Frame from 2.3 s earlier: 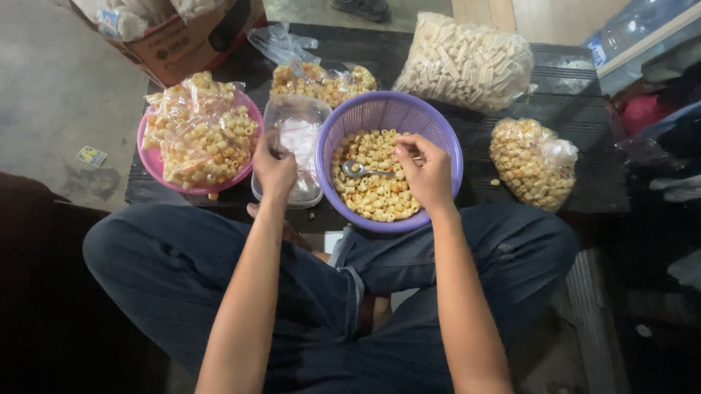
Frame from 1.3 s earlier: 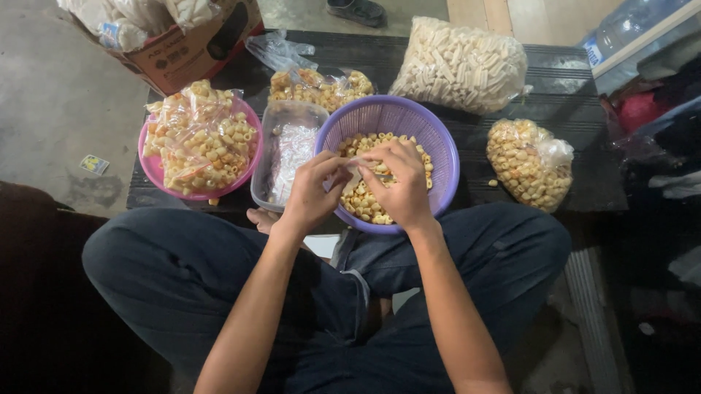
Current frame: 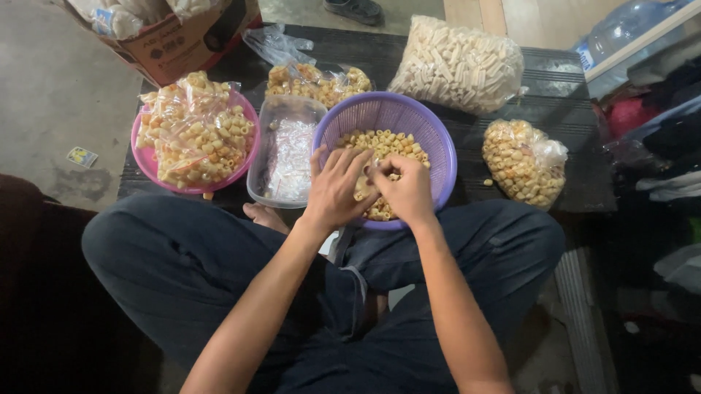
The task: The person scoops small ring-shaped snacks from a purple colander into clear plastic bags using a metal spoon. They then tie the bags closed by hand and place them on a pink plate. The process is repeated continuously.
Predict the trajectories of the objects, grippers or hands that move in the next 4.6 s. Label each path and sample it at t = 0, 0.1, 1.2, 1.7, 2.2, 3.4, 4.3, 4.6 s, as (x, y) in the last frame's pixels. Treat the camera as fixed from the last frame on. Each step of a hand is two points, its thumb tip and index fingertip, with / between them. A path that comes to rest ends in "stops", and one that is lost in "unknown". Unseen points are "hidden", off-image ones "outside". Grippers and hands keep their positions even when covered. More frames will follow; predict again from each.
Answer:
metal spoon: hidden hidden hidden hidden hidden (368, 172) (362, 166) (385, 161)
small clear plastic bag: (370, 173) (368, 174) (357, 185) (356, 185) (358, 189) (337, 163) (328, 164) (329, 149)
left hand: (374, 198)/(371, 152) (372, 195)/(369, 156) (368, 191)/(379, 160) (362, 188)/(376, 163) (370, 192)/(381, 162) (363, 153)/(354, 140) (327, 143)/(342, 132) (338, 133)/(341, 121)
right hand: (370, 173)/(369, 174) (366, 175)/(366, 174) (358, 195)/(357, 188) (357, 196)/(366, 192) (356, 196)/(353, 193) (386, 164)/(386, 163) (374, 170)/(369, 164) (392, 158)/(386, 154)

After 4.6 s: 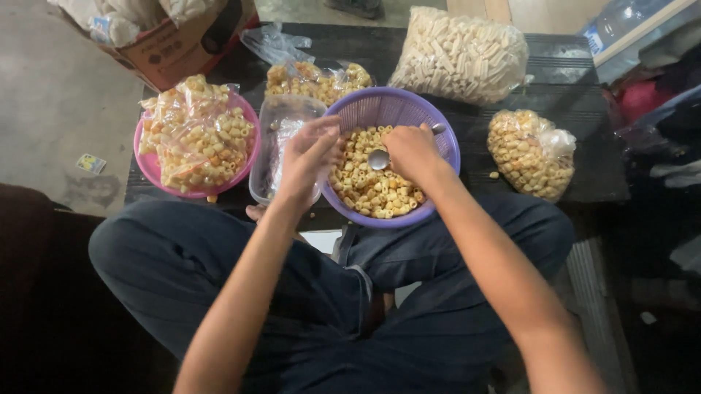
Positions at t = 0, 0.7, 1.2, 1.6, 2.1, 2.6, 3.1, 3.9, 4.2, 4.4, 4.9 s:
metal spoon: (388, 156) (369, 174) (380, 166) (399, 149) (377, 141) (402, 128) (384, 152) (382, 168) (374, 173) (368, 175) (365, 176)
small clear plastic bag: (328, 148) (334, 142) (343, 148) (352, 153) (360, 152) (336, 137) (314, 130) (316, 135) (312, 134) (307, 134) (322, 140)
left hand: (336, 131)/(339, 119) (364, 150)/(356, 122) (352, 154)/(353, 137) (358, 167)/(353, 144) (376, 166)/(372, 146) (365, 131)/(352, 119) (333, 122)/(313, 94) (340, 126)/(324, 109) (336, 120)/(323, 114) (331, 117)/(322, 111) (344, 134)/(336, 126)
right hand: (395, 154)/(388, 149) (381, 171)/(373, 173) (389, 166)/(385, 170) (411, 147)/(404, 148) (393, 148)/(385, 150) (421, 135)/(411, 134) (401, 151)/(392, 154) (395, 170)/(389, 170) (387, 172)/(378, 174) (382, 174)/(373, 179) (378, 172)/(369, 176)

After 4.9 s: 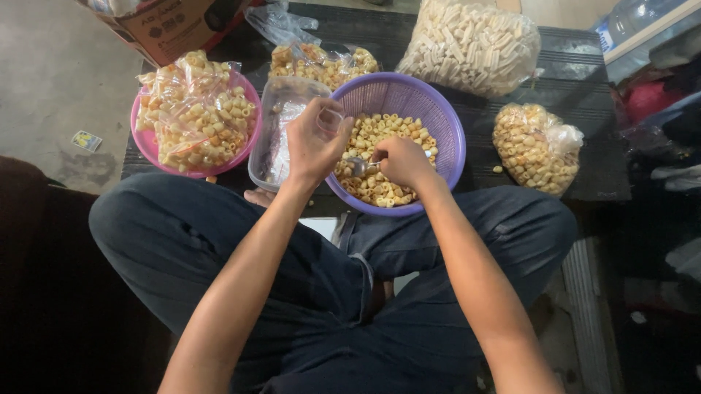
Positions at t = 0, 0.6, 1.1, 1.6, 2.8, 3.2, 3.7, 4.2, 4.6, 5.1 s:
metal spoon: (368, 165) (397, 143) (384, 114) (397, 113) (376, 171) (373, 169) (372, 168) (368, 173) (365, 174) (365, 166)
small clear plastic bag: (328, 124) (336, 133) (349, 133) (315, 122) (313, 117) (307, 119) (310, 122) (319, 127) stops
left hand: (350, 119)/(343, 111) (354, 135)/(347, 117) (373, 141)/(358, 127) (354, 109)/(334, 105) (342, 114)/(328, 94) (326, 115)/(315, 98) (329, 124)/(321, 109) (338, 129)/(330, 117) (341, 130)/(333, 118) (341, 132)/(335, 120)
right hand: (382, 162)/(372, 165) (408, 149)/(400, 146) (411, 121)/(394, 117) (415, 120)/(404, 118) (392, 170)/(380, 172) (387, 164)/(378, 168) (386, 165)/(377, 168) (379, 170)/(374, 172) (380, 170)/(371, 171) (375, 165)/(369, 166)

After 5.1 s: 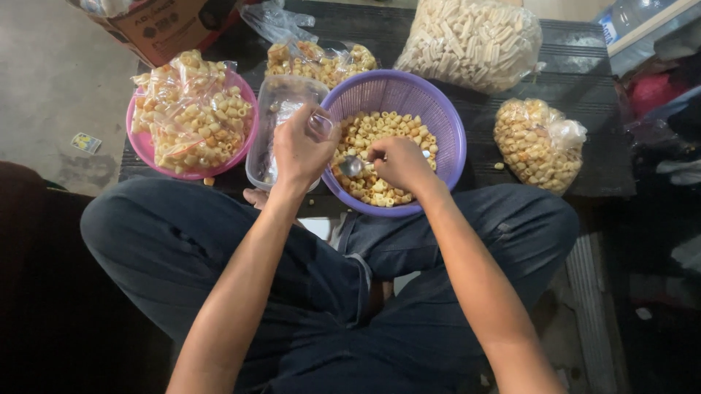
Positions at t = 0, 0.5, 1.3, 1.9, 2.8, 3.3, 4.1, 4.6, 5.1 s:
metal spoon: (364, 165) (364, 167) (391, 99) (369, 164) (363, 168) (373, 129) (366, 155) (363, 164) (386, 156)
small clear plastic bag: (320, 127) (324, 131) (329, 142) (309, 126) (317, 129) (348, 143) (304, 117) (317, 128) (333, 142)
left hand: (339, 131)/(332, 119) (340, 132)/(332, 122) (362, 133)/(351, 122) (326, 106)/(312, 91) (335, 130)/(328, 120) (364, 147)/(348, 136) (334, 104)/(321, 91) (335, 125)/(322, 109) (338, 138)/(338, 131)
right hand: (374, 163)/(368, 165) (377, 167)/(368, 165) (421, 111)/(404, 109) (383, 166)/(374, 168) (379, 167)/(370, 167) (403, 135)/(386, 133) (380, 162)/(370, 158) (376, 166)/(366, 168) (408, 159)/(395, 158)

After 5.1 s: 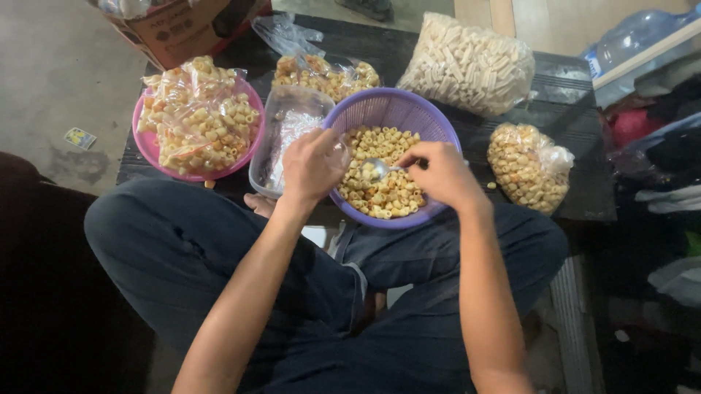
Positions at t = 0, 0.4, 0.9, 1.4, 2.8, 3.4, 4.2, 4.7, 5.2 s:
metal spoon: (389, 169) (363, 139) (379, 155) (374, 164) (372, 176) (380, 188) (380, 189) (397, 138) (399, 127)
small clear plastic bag: (337, 152) (338, 153) (308, 132) (325, 135) (318, 135) (300, 133) (317, 138) (341, 154) (315, 142)
left hand: (342, 149)/(343, 142) (367, 147)/(352, 142) (353, 126)/(334, 121) (360, 134)/(343, 126) (354, 130)/(338, 123) (322, 126)/(312, 111) (341, 137)/(334, 125) (361, 160)/(349, 141) (348, 136)/(331, 137)
right hand: (410, 172)/(397, 170) (394, 143)/(376, 144) (398, 157)/(387, 158) (389, 167)/(381, 166) (390, 179)/(377, 179) (398, 190)/(386, 190) (397, 185)/(385, 189) (420, 143)/(410, 143) (423, 135)/(411, 132)

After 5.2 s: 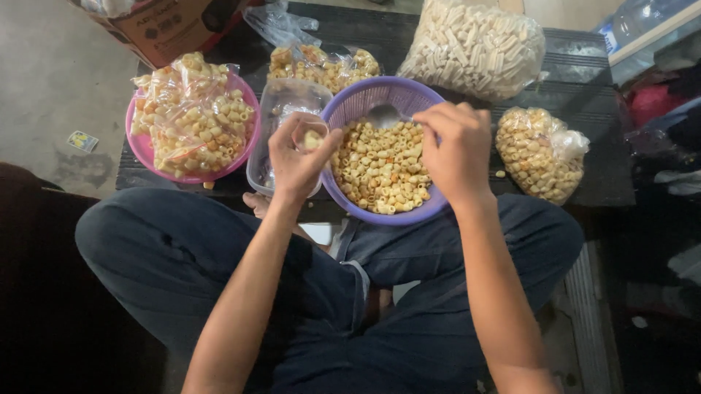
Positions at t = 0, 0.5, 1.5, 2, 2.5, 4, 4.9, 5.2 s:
metal spoon: (400, 118) (387, 182) (385, 179) (382, 188) (375, 189) (397, 154) (392, 158) (373, 182)
small clear plastic bag: (311, 138) (303, 139) (321, 136) (318, 144) (313, 143) (336, 152) (312, 140) (316, 138)
left hand: (345, 131)/(328, 133) (343, 124)/(326, 122) (348, 132)/(328, 115) (337, 128)/(322, 112) (330, 130)/(321, 113) (348, 147)/(345, 137) (353, 129)/(330, 121) (355, 126)/(331, 119)
right hand: (426, 126)/(413, 123) (405, 179)/(392, 181) (403, 178)/(392, 177) (402, 189)/(389, 188) (391, 193)/(378, 193) (417, 162)/(406, 158) (415, 159)/(400, 161) (391, 182)/(379, 182)

